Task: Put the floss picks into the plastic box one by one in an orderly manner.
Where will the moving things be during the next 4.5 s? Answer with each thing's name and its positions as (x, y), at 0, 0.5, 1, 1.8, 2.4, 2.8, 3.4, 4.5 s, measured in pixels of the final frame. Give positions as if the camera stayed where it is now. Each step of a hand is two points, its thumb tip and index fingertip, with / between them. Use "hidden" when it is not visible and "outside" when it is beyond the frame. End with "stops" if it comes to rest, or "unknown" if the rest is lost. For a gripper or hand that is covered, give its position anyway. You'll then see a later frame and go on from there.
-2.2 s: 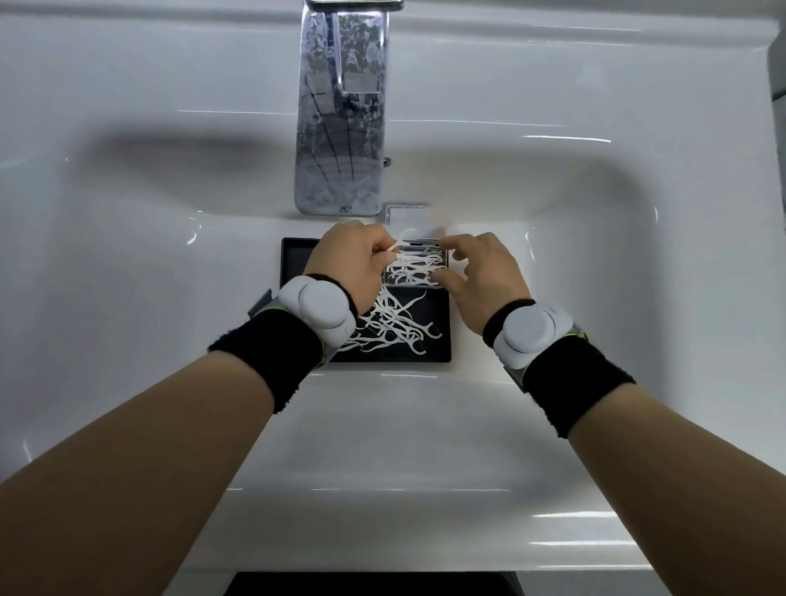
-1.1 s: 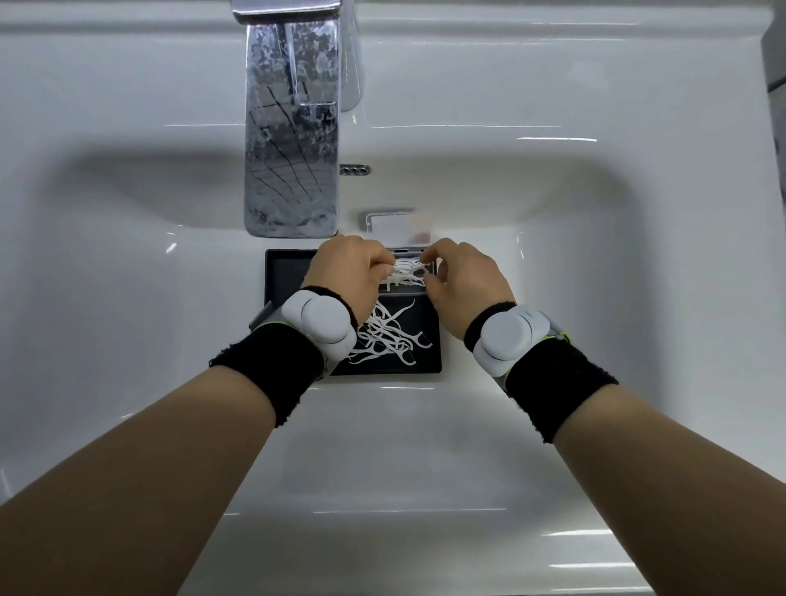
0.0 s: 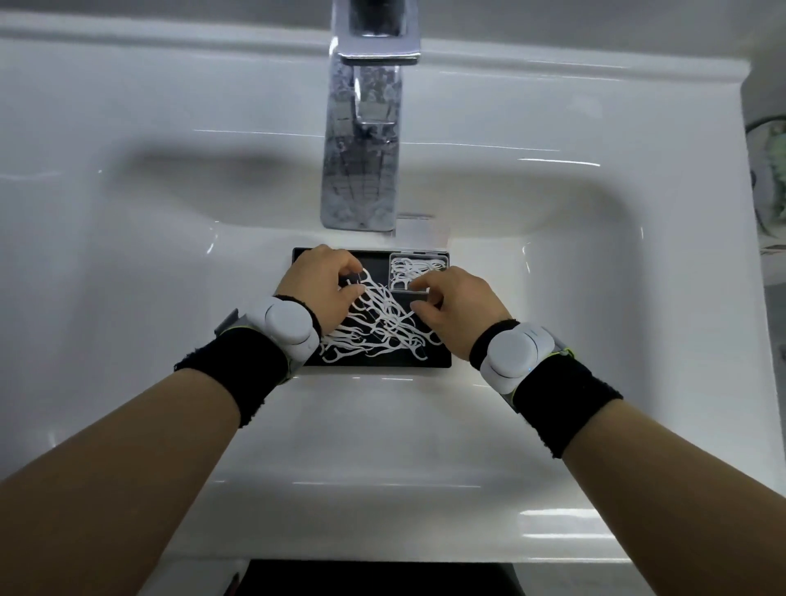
bunch of white floss picks: hidden hidden (369, 328) (361, 279) (389, 260) (428, 264) (417, 272) (421, 272)
left hand: (361, 283)/(361, 269) (346, 320)/(362, 272) (360, 317)/(372, 300) (349, 274)/(350, 278) (366, 249)/(365, 253) (416, 254)/(413, 254) (400, 264)/(402, 260) (421, 254)/(426, 245)
right hand: (416, 297)/(411, 285) (386, 340)/(404, 301) (377, 330)/(385, 326) (416, 274)/(422, 275) (411, 264)/(410, 250) (445, 274)/(447, 248) (445, 269)/(438, 261) (433, 274)/(433, 276)

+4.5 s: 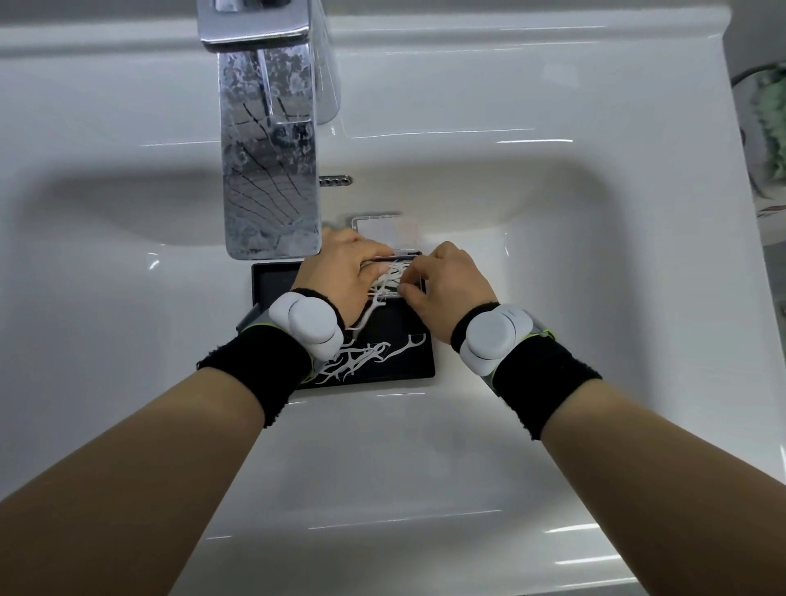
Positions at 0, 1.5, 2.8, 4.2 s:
bunch of white floss picks: (389, 279) (384, 278) (396, 271) (404, 268)
left hand: (385, 260)/(390, 248) (372, 281)/(366, 268) (381, 286)/(392, 270) (391, 279)/(395, 262)
right hand: (403, 279)/(404, 280) (412, 267)/(397, 266) (420, 258)/(405, 247) (450, 256)/(429, 239)

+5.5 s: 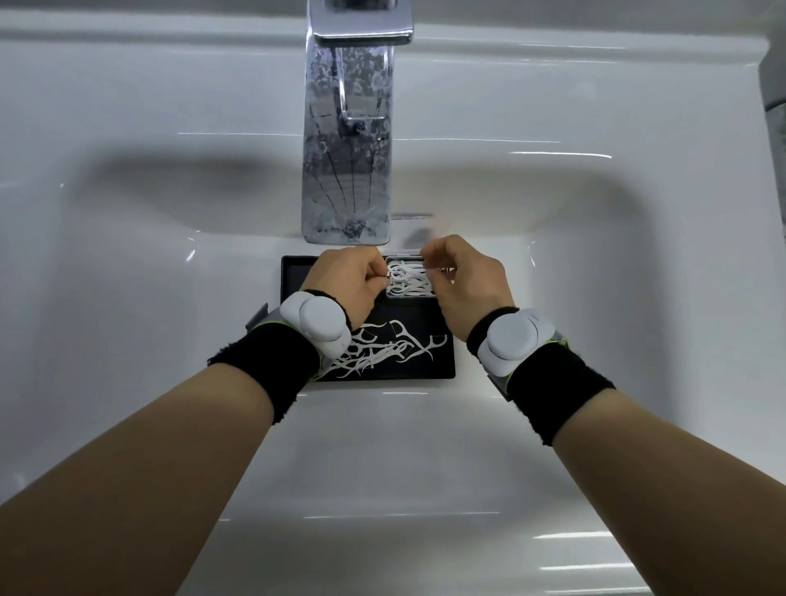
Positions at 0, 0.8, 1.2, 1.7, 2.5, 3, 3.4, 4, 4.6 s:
bunch of white floss picks: hidden (330, 335) (330, 343) (340, 331) (409, 272) (421, 272) stops
left hand: (386, 276)/(385, 272) (310, 357)/(314, 302) (317, 346)/(314, 323) (337, 328)/(327, 324) (390, 269)/(391, 266) (410, 272)/(421, 248) (388, 268)/(401, 253) (403, 263)/(405, 268) (398, 263)/(399, 262)
right hand: (434, 270)/(422, 257) (342, 366)/(349, 319) (338, 348)/(342, 330) (356, 326)/(358, 325) (419, 280)/(425, 255) (439, 268)/(433, 260) (440, 276)/(435, 275) (440, 279)/(439, 277) (445, 280)/(445, 271)

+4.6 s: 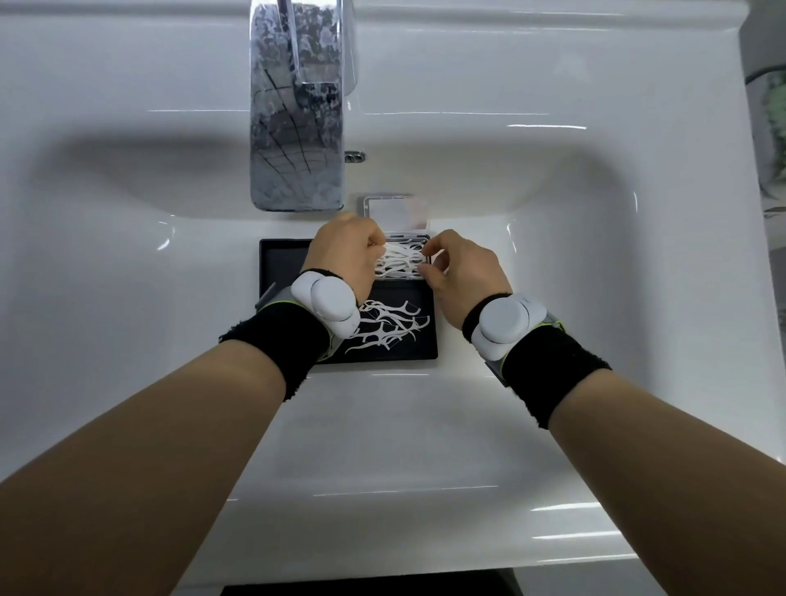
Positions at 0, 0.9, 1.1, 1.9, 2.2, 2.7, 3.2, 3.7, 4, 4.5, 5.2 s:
bunch of white floss picks: hidden (343, 309) (343, 308) (333, 290) (358, 258) (400, 253) hidden hidden hidden hidden hidden
bunch of white floss picks: hidden (375, 325) (367, 329) (388, 308) (378, 304) (391, 299) (382, 253) (389, 254) (383, 256) (386, 259) hidden
left hand: (377, 244)/(379, 243) (336, 336)/(332, 289) (333, 326)/(332, 297) (317, 297)/(318, 294) (347, 256)/(348, 252) (388, 255)/(390, 245) (356, 253)/(356, 240) (374, 256)/(374, 260) (371, 263)/(371, 262) (365, 252)/(356, 240) (334, 270)/(328, 275)
right hand: (425, 260)/(426, 251) (379, 333)/(386, 310) (373, 328)/(380, 318) (392, 309)/(395, 306) (383, 304)/(385, 303) (397, 302)/(395, 298) (389, 255)/(387, 248) (409, 256)/(403, 251) (405, 258)/(396, 256) (413, 267)/(410, 263) (396, 278)/(399, 277)

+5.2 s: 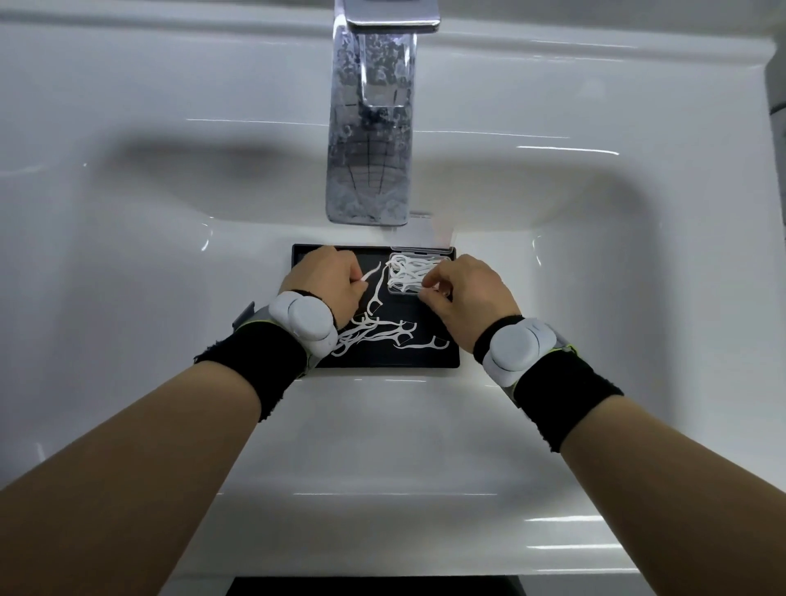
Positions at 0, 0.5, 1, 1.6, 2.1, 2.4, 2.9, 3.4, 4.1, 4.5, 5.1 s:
bunch of white floss picks: hidden hidden hidden (338, 336) (337, 342) (343, 338) (352, 295) (420, 262) hidden hidden hidden
bunch of white floss picks: hidden hidden hidden (369, 339) (355, 335) (370, 335) (388, 315) (404, 328) (407, 265) (426, 270) (424, 267)
left hand: (364, 277)/(357, 281) (339, 315)/(345, 304) (336, 351)/(332, 310) (328, 345)/(337, 310) (332, 344)/(331, 327) (340, 334)/(343, 327) (336, 294)/(343, 295) (415, 258)/(414, 259) (382, 257)/(390, 254) (396, 262)/(395, 252) (403, 265)/(402, 247)
right hand: (424, 287)/(426, 286) (377, 316)/(364, 283) (358, 334)/(373, 315) (363, 355)/(364, 327) (352, 347)/(355, 336) (363, 336)/(366, 332) (399, 311)/(398, 310) (402, 325)/(403, 323) (418, 265)/(414, 255) (451, 275)/(454, 253) (440, 266)/(443, 252)

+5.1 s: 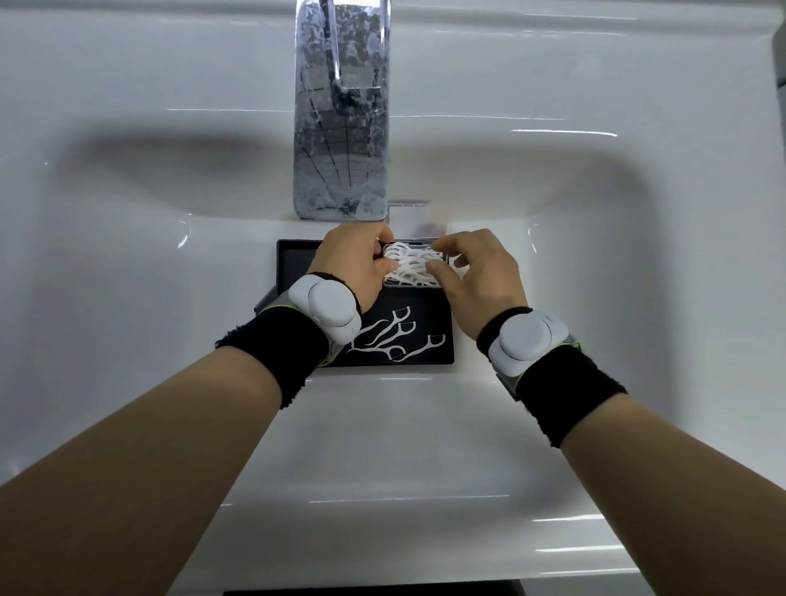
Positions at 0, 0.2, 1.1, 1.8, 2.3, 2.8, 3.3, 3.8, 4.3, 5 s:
bunch of white floss picks: (391, 337) (391, 337) (391, 337) (391, 337) (391, 337) (391, 337) (370, 339) (372, 332) (404, 311) (400, 255)
left hand: (392, 259)/(391, 239) (384, 269)/(389, 246) (389, 267)/(399, 238) (398, 263)/(393, 248) (380, 267)/(381, 254) (336, 342)/(323, 304) (349, 342)/(345, 328) (345, 331)/(341, 329) (392, 256)/(394, 250) (364, 244)/(374, 240)
right hand: (431, 259)/(433, 244) (435, 280)/(442, 251) (422, 267)/(421, 253) (421, 261)/(425, 266) (440, 260)/(440, 259) (398, 351)/(380, 310) (386, 340)/(387, 325) (393, 332)/(402, 329) (425, 310)/(429, 313) (419, 248)/(423, 250)

